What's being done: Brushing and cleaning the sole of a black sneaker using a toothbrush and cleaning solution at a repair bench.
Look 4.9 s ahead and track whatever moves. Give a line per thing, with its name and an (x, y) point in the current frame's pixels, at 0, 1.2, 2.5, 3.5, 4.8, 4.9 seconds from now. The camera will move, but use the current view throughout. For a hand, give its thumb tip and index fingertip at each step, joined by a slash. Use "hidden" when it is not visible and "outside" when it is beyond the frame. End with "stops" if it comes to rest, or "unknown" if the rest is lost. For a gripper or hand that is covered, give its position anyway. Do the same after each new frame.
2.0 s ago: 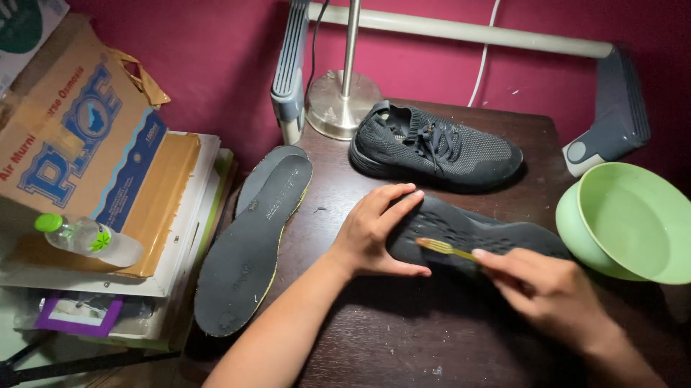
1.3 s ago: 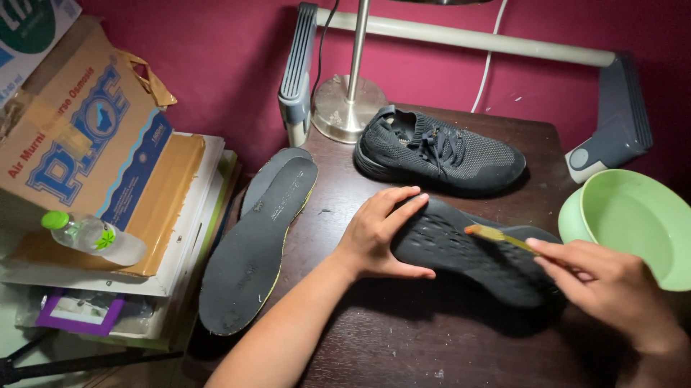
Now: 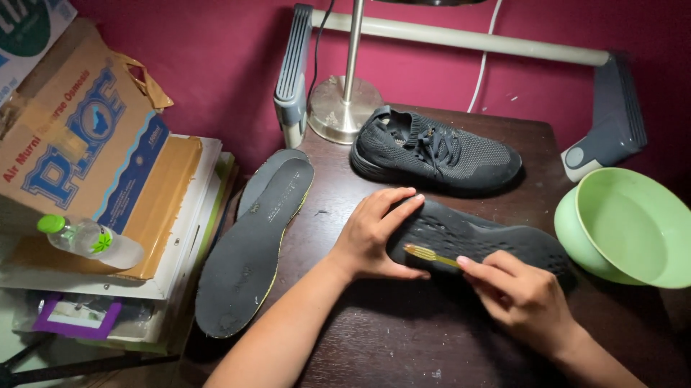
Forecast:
yellow toothbrush: (456, 264) (493, 254) (515, 250) (522, 240) (459, 270) (460, 274)
right hand: (472, 281)/(459, 261) (508, 273)/(495, 249) (534, 269)/(520, 246) (541, 257)/(529, 239) (481, 290)/(461, 267) (480, 293)/(462, 269)

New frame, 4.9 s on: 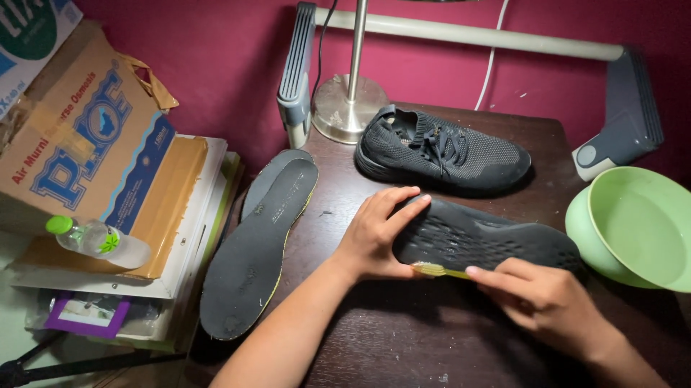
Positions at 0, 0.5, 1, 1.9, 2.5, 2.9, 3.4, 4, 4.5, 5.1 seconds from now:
black sneaker: (483, 241) (482, 242) (484, 240) (482, 239) (465, 241) (455, 252) (457, 295) (452, 340) (452, 330) (467, 265)
yellow toothbrush: (466, 276) (461, 276) (464, 277) (489, 273) (523, 231) (522, 215) (507, 221) (497, 250) (660, 212) (621, 209)
left hand: (427, 268)/(426, 200) (428, 267)/(426, 200) (429, 268)/(427, 200) (434, 273)/(426, 198) (421, 270)/(420, 194) (408, 282)/(417, 200) (422, 316)/(421, 284) (414, 317)/(438, 226) (401, 316)/(414, 238) (408, 290)/(409, 209)
right hand: (487, 296)/(469, 271) (482, 293)/(464, 272) (488, 296)/(467, 273) (519, 292)/(494, 267) (509, 237)/(513, 214) (507, 229)/(522, 204) (489, 234)/(508, 201) (481, 266)/(470, 218) (675, 229)/(672, 219) (644, 221)/(636, 210)

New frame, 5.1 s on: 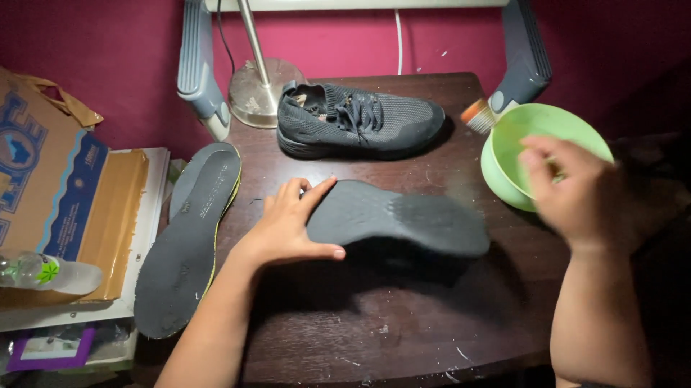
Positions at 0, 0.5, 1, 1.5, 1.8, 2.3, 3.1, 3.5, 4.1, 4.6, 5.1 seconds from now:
black sneaker: (394, 223) (408, 228) (407, 231) (407, 233) (408, 231) (404, 229) (408, 232) (406, 233) (408, 236) (398, 235) (410, 241)
yellow toothbrush: (514, 143) (447, 203) (425, 217) (428, 217) (452, 205) (428, 242) (459, 216) (445, 210) (443, 201) (407, 251) (437, 209)
left hand: (342, 257)/(335, 181) (351, 265)/(353, 192) (357, 273)/(360, 193) (358, 273)/(361, 193) (357, 273)/(361, 193) (354, 273)/(360, 193) (356, 272)/(361, 193) (357, 268)/(358, 190) (356, 278)/(361, 191) stops
right hand: (533, 150)/(526, 142) (459, 204)/(453, 199) (441, 228)/(431, 222) (446, 225)/(435, 222) (465, 208)/(458, 203) (443, 246)/(434, 244) (471, 219)/(462, 215) (453, 213)/(446, 209) (451, 204)/(447, 199) (425, 254)/(411, 246) (453, 216)/(443, 207)

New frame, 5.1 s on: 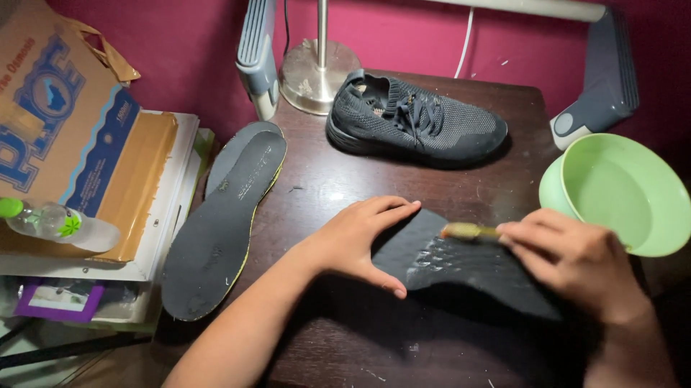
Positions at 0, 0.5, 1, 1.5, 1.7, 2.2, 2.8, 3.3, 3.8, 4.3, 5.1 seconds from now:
black sneaker: (464, 264) (461, 266) (462, 267) (456, 260) (466, 265) (448, 255) (461, 268) (455, 271) (457, 269) (455, 264) (460, 268)
yellow toothbrush: (494, 233) (484, 248) (482, 242) (469, 260) (495, 227) (453, 282) (490, 228) (473, 254) (478, 250) (469, 272) (473, 281)
left hand: (399, 297)/(419, 204) (399, 298)/(420, 204) (398, 298)/(419, 204) (399, 300)/(420, 204) (400, 300)/(420, 205) (399, 302)/(421, 205) (398, 302)/(420, 206) (397, 303)/(422, 208) (399, 302)/(422, 208) (412, 309)/(431, 211) (421, 320)/(436, 219)
right hand: (512, 244)/(502, 232) (499, 260)/(487, 253) (505, 255)/(487, 246) (490, 267)/(472, 259) (508, 236)/(501, 226) (474, 284)/(457, 278) (506, 242)/(495, 227) (504, 269)/(479, 254) (511, 266)/(481, 249) (499, 278)/(474, 272) (505, 290)/(481, 279)

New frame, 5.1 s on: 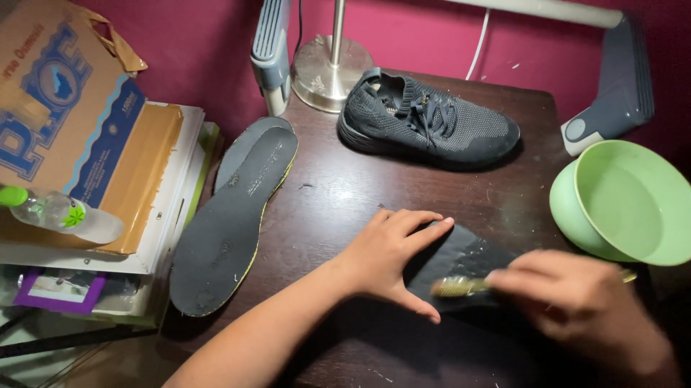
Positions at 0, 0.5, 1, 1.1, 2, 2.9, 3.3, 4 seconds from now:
black sneaker: (473, 272) (492, 278) (490, 273) (472, 264) (483, 277) (481, 271) (469, 268) (481, 274)
yellow toothbrush: (485, 285) (533, 240) (532, 236) (470, 290) (503, 262) (484, 301) (473, 295) (502, 251)
left hand: (432, 323)/(449, 222) (431, 321)/(449, 220) (420, 318)/(442, 212) stops
right hand: (517, 295)/(493, 283) (555, 248)/(539, 235) (552, 244)/(538, 232) (517, 288)/(488, 280) (548, 285)/(510, 265) (513, 309)/(495, 299) (497, 302)/(480, 291) (541, 271)/(510, 252)

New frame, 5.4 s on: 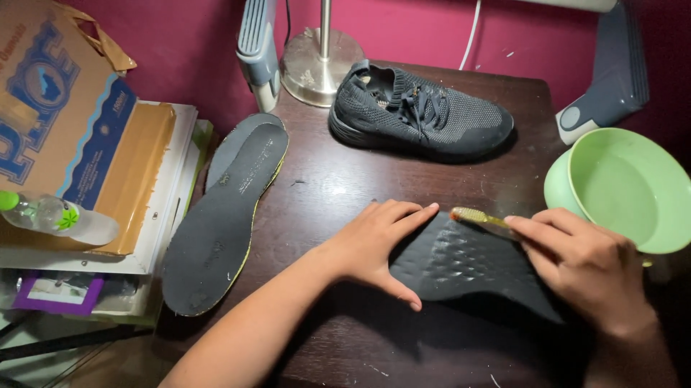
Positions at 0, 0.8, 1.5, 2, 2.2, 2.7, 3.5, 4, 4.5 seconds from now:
black sneaker: (477, 266) (464, 263) (473, 265) (465, 260) (470, 265) stops
yellow toothbrush: (503, 224) (472, 259) (485, 232) (473, 271) (483, 253) (485, 257) (484, 239) (500, 225) (494, 228)
right hand: (523, 238)/(509, 222) (497, 272)/(476, 258) (515, 253)/(490, 232) (501, 280)/(476, 268) (513, 268)/(488, 253) (522, 273)/(488, 258) (518, 258)/(490, 239) (523, 243)/(508, 225) (519, 245)/(502, 228)

